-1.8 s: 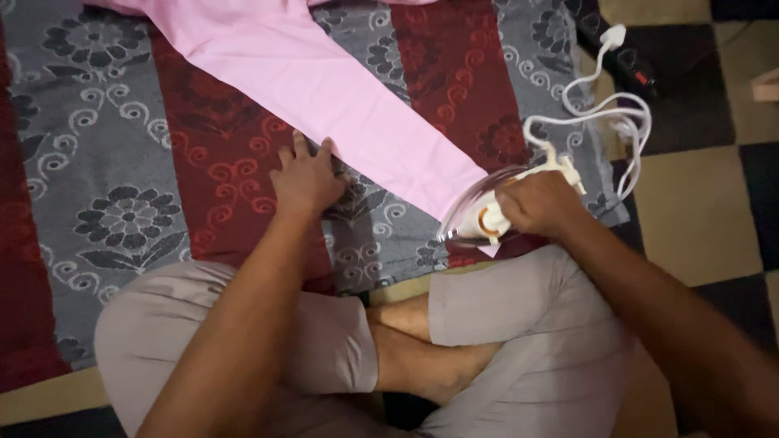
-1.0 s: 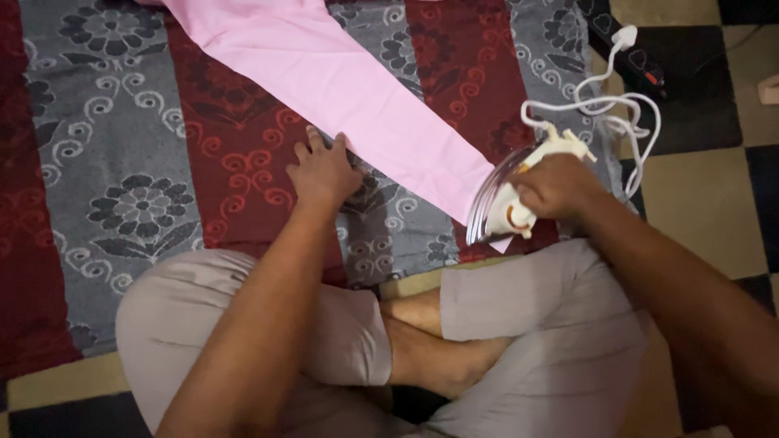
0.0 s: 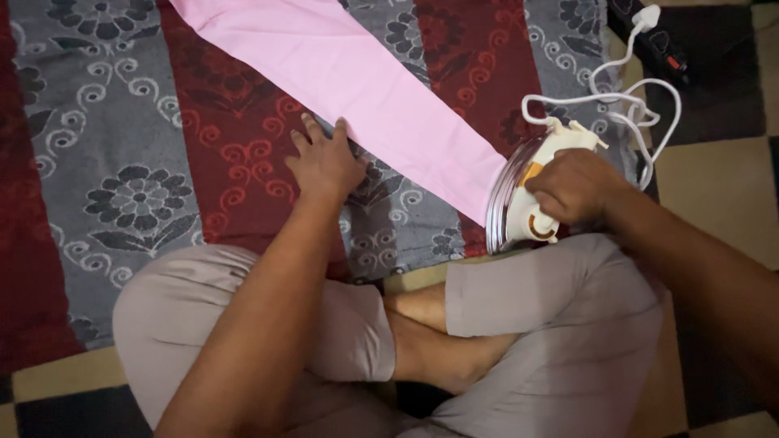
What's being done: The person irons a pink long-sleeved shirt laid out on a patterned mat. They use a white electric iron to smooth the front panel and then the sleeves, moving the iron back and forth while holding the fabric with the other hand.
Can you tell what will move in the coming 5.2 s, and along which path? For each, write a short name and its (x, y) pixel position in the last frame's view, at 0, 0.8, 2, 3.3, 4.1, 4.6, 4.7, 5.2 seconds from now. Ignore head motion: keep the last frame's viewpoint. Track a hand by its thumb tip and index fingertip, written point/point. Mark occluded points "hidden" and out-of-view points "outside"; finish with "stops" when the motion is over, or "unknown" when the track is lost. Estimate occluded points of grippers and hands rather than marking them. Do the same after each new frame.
white electric iron: (538, 190) (518, 176) (521, 168) (495, 163) (453, 146) (457, 144) (474, 143) (432, 144)
left hand: (365, 163)/(338, 120) (359, 166)/(333, 118) (461, 258)/(462, 248) (413, 282)/(402, 271) (333, 137)/(301, 98) (329, 142)/(304, 97) (329, 142)/(303, 97) (301, 123)/(306, 101)
right hand: (541, 200)/(545, 197) (510, 157)/(518, 158) (504, 141)/(506, 147) (479, 137)/(481, 143) (437, 120)/(442, 128) (442, 115)/(448, 127) (467, 110)/(470, 124) (416, 114)/(419, 124)

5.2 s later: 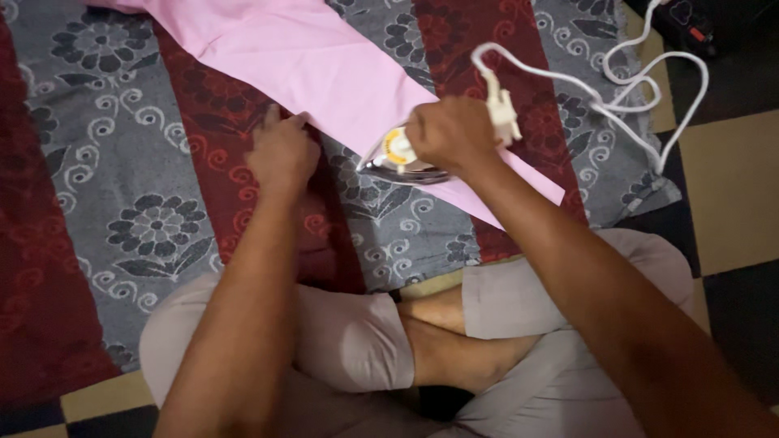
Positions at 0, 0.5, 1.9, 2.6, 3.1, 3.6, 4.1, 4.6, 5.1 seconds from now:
white electric iron: (436, 146) (446, 134) (481, 122) (474, 148) (506, 158) (467, 144) (510, 142) (501, 147) (497, 156)
left hand: (303, 141)/(305, 117) (302, 140)/(306, 109) (329, 126)/(310, 103) (338, 138)/(305, 101) (335, 142)/(302, 102) (337, 144)/(303, 99) (333, 140)/(304, 101) (335, 144)/(302, 97) (337, 147)/(302, 99)
right hand: (415, 118)/(421, 127) (422, 100)/(432, 109) (464, 87)/(474, 99) (461, 116)/(469, 128) (497, 165)/(505, 162) (453, 105)/(461, 116) (490, 118)/(503, 123) (488, 141)/(495, 143) (494, 164)/(497, 156)

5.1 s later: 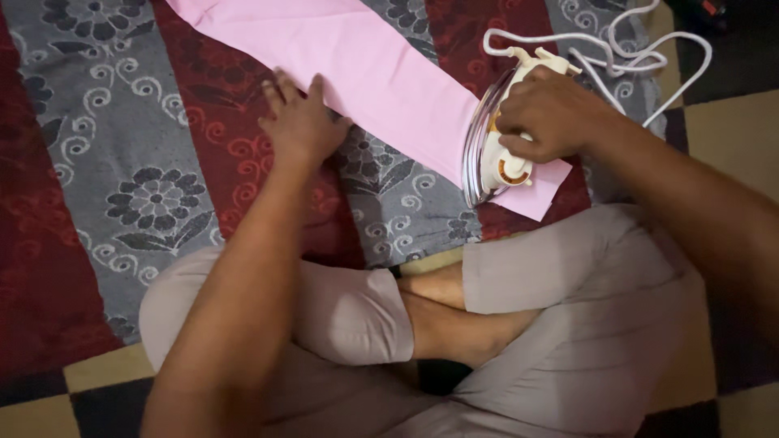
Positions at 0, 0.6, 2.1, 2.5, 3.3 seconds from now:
white electric iron: (511, 131) (501, 127) (562, 89) (541, 103) (526, 125)
left hand: (349, 123)/(314, 74) (360, 126)/(335, 74) (447, 234)/(472, 189) (406, 151)/(399, 130) (391, 142)/(336, 69)
right hand: (509, 140)/(511, 132) (484, 92)/(486, 101) (583, 59)/(574, 61) (535, 77)/(537, 86) (511, 139)/(527, 139)

